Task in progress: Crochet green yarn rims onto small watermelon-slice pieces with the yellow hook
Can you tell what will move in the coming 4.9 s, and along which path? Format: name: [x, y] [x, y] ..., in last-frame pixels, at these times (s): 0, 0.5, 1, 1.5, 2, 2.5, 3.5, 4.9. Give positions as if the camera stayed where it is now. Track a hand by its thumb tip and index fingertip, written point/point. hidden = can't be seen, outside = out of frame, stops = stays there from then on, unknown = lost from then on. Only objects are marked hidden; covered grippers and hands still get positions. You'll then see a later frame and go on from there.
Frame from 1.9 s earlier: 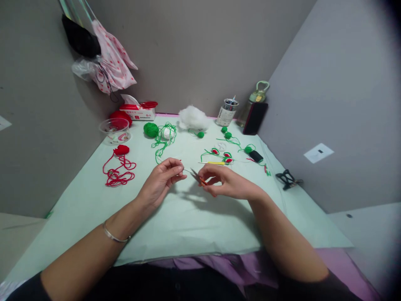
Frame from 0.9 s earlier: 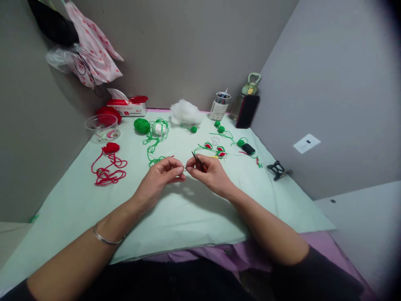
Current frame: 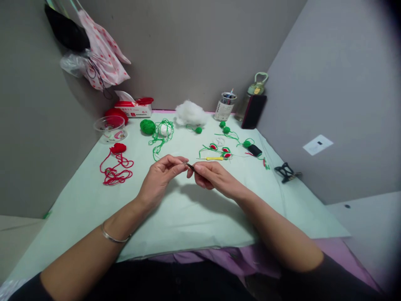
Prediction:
orange-handled thread snips: [196, 171] [196, 173] [197, 174] [200, 180] [209, 160] [206, 163] [204, 164] [198, 175]
left hand: [186, 164]/[182, 168] [187, 166]/[183, 170] [187, 167]/[184, 171] [192, 172]/[186, 175] [187, 165]/[184, 168] [194, 177]/[187, 173] [188, 166]/[184, 169] [187, 170]/[186, 174]
right hand: [194, 164]/[190, 179] [193, 165]/[191, 182] [194, 165]/[191, 183] [193, 170]/[196, 189] [199, 164]/[196, 170] [190, 169]/[195, 170] [190, 168]/[190, 165] [194, 167]/[191, 183]

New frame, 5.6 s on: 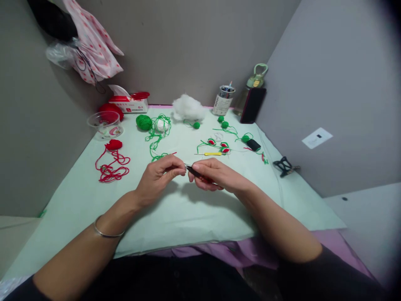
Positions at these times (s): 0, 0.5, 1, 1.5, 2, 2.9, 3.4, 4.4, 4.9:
orange-handled thread snips: [197, 174] [200, 175] [201, 178] [199, 171] [196, 173] [202, 183] [204, 184] [202, 164] [204, 163]
small metal key ring: [185, 167] [186, 169] [186, 171] [184, 169] [184, 169] [186, 175] [188, 176] [188, 167] [188, 168]
right hand: [192, 164]/[193, 181] [192, 164]/[192, 182] [193, 166]/[191, 185] [195, 160]/[189, 178] [192, 166]/[187, 182] [193, 172]/[190, 190] [195, 169]/[192, 192] [189, 166]/[190, 169] [189, 169]/[191, 173]

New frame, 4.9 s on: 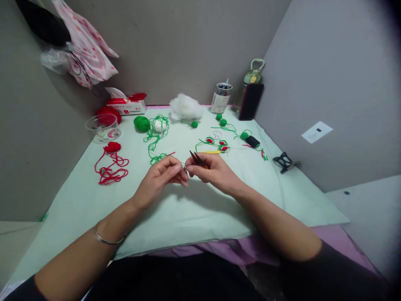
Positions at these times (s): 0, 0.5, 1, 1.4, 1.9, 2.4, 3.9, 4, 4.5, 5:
orange-handled thread snips: [200, 162] [202, 162] [198, 163] [199, 169] [197, 176] [198, 176] [199, 177] [199, 177] [194, 173] [193, 172]
left hand: [183, 165]/[183, 173] [187, 173]/[179, 161] [185, 169]/[183, 163] [181, 164]/[181, 157] [186, 170]/[186, 164] [186, 169]/[187, 164] [184, 171]/[188, 167] [184, 171]/[188, 167] [184, 168]/[187, 165] [183, 167]/[186, 164]
right hand: [185, 168]/[188, 172] [185, 166]/[188, 168] [183, 162]/[186, 171] [193, 154]/[182, 174] [189, 166]/[187, 182] [189, 166]/[188, 182] [187, 170]/[187, 185] [188, 170]/[187, 184] [185, 168]/[187, 180] [184, 167]/[185, 178]

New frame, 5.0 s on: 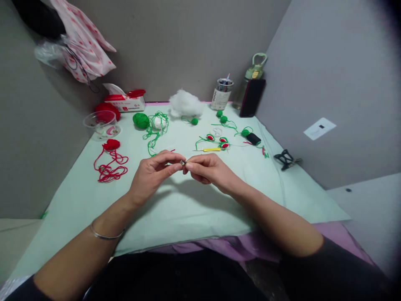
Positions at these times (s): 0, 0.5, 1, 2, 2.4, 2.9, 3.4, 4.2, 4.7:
orange-handled thread snips: [193, 169] [192, 168] [197, 173] [197, 174] [195, 172] [193, 169] [197, 173] [200, 175] [198, 172]

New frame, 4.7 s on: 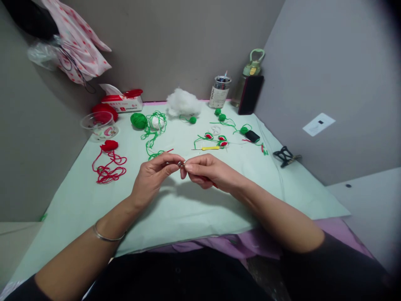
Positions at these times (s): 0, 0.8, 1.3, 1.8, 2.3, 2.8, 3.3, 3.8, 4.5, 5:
orange-handled thread snips: [193, 171] [189, 163] [192, 161] [194, 159] [205, 158] [224, 163] stops
left hand: [180, 164]/[183, 161] [181, 162]/[181, 160] [177, 157]/[181, 161] [179, 160]/[180, 165] [179, 157]/[179, 166] [178, 157]/[178, 165] [160, 145]/[163, 152] [141, 136]/[143, 141] [154, 143]/[156, 146] [185, 179]/[185, 174]
right hand: [183, 165]/[184, 178] [180, 164]/[183, 173] [177, 168]/[184, 168] [180, 165]/[184, 170] [193, 148]/[190, 150] [202, 150]/[198, 153] [186, 163]/[179, 166] [186, 173]/[183, 174] [169, 155]/[168, 152] [195, 175]/[195, 181]

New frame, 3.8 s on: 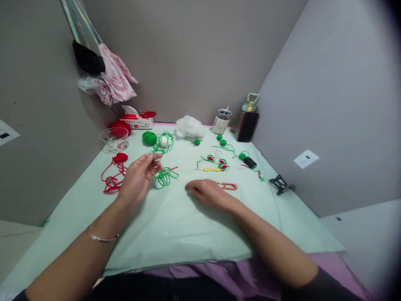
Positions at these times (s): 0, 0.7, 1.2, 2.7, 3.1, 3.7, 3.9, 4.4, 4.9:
loose green yarn: [164, 176] [164, 176] [164, 176] [154, 157] [139, 151] [145, 159] [149, 157] [156, 155] [155, 155]
left hand: [157, 154]/[157, 158] [167, 161]/[167, 164] [189, 197]/[189, 192] [160, 162]/[158, 163] [123, 141]/[124, 140] [175, 171]/[173, 181] [173, 171]/[170, 178] [185, 169]/[196, 174] [187, 174]/[194, 175]
right hand: [190, 191]/[186, 192] [179, 173]/[176, 170] [198, 193]/[197, 200] [210, 105]/[208, 110] [236, 104]/[232, 108] [188, 185]/[187, 183] [194, 192]/[197, 196] [191, 188]/[190, 192] [186, 184]/[187, 192]

